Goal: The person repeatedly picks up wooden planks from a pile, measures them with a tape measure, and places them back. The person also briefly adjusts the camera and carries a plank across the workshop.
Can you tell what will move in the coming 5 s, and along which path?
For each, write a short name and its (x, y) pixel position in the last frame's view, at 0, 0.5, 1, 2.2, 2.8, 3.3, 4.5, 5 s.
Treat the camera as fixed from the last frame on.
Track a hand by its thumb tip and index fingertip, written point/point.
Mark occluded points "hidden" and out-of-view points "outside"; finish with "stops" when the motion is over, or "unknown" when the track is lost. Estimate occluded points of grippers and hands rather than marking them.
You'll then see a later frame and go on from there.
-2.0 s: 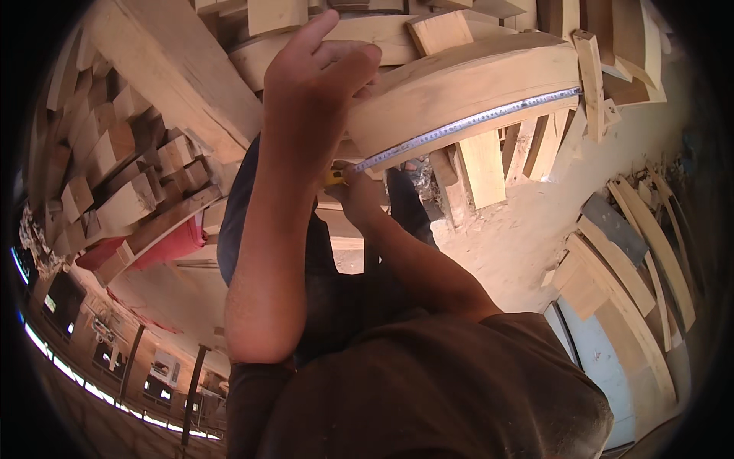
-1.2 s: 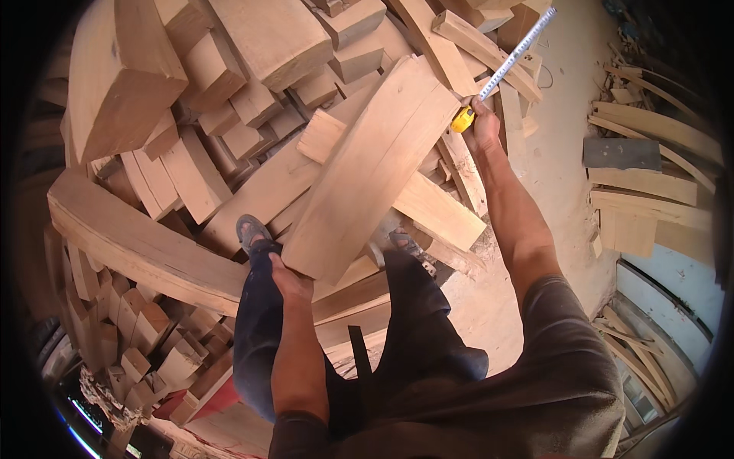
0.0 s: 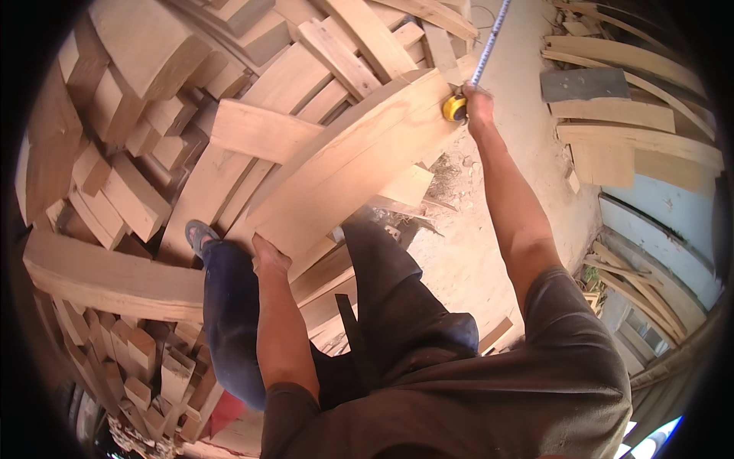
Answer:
thick wooden block: (350, 164) (343, 175) (324, 193) (306, 206) (313, 216) (403, 267) (509, 403) (522, 406)
yellow tape measure: (455, 109) (457, 87) (464, 127) (449, 175) hidden hidden hidden hidden
left hand: (260, 221)/(276, 212) (269, 233)/(283, 222) (272, 268)/(246, 260) (211, 234)/(231, 222) (231, 239)/(241, 231) (298, 296)/(308, 276) (464, 408)/(457, 400) (471, 413)/(463, 406)
right hand: (468, 84)/(460, 91) (453, 64)/(450, 73) (454, 108)/(453, 115) (452, 150)/(445, 156) (436, 144)/(425, 149) (487, 155)/(478, 167) (515, 333)/(504, 323) (534, 319)/(527, 314)

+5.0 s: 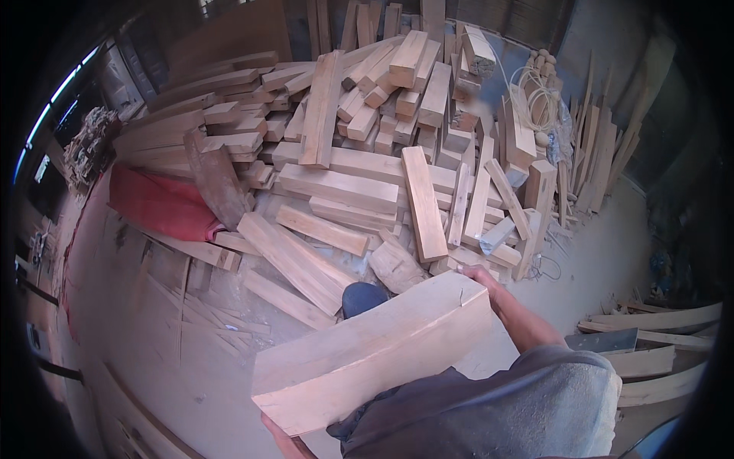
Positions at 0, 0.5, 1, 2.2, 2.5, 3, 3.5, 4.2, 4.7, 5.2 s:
thick wooden block: (373, 350) (393, 333) (368, 368) (171, 381) (132, 371) (101, 353) (80, 336) (64, 310) (57, 302) (53, 307)
left hand: (263, 401)/(271, 387) (278, 359)/(288, 349) (261, 410)/(269, 396) (163, 430)/(167, 421) (115, 398)/(121, 394) (90, 379)/(94, 376) (74, 365)/(76, 361) (57, 328)/(60, 329) (50, 314)/(53, 314) (49, 320)/(52, 322)
right hand: (458, 268)/(452, 281) (482, 270)/(475, 281) (457, 275)/(450, 287) (176, 292)/(182, 304) (144, 302)/(148, 308) (109, 296)/(112, 304) (84, 287)/(86, 292) (66, 272)/(69, 278) (57, 275)/(60, 277) (51, 283)/(54, 284)

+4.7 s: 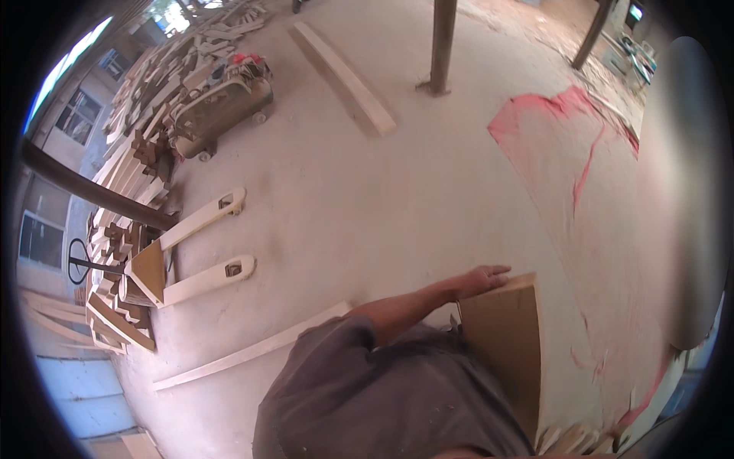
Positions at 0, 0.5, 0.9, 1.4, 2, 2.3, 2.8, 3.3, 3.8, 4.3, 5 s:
thick wooden block: (507, 350) (555, 194) (562, 127) (534, 61) (502, 9) outside outside outside outside outside outside
left hand: (506, 277)/(507, 269) (529, 138)/(522, 140) (523, 79)/(519, 84) (501, 33)/(499, 38) outside/(477, 4) outside outside outside outside outside outside
right hand: (565, 394)/(556, 386) (616, 222)/(608, 223) (621, 169)/(617, 173) (584, 89)/(575, 90) unknown

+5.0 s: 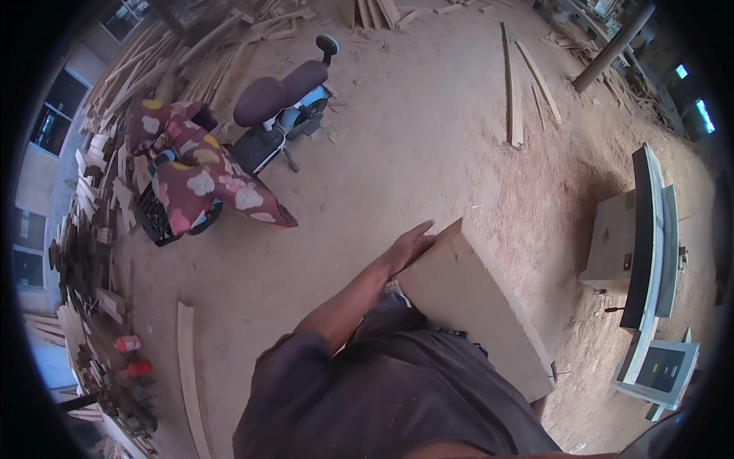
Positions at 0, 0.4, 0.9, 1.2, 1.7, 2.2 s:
thick wooden block: (476, 304) (487, 149) (490, 64) (498, 41) (495, 11) outside
left hand: (433, 236)/(433, 225) (435, 84)/(431, 88) (454, 25)/(451, 32) (475, 5)/(473, 11) outside outside
right hand: (557, 336)/(543, 330) (568, 207)/(554, 204) (555, 99)/(545, 99) (548, 71)/(539, 71) (543, 36)/(536, 37) (539, 24)/(533, 25)

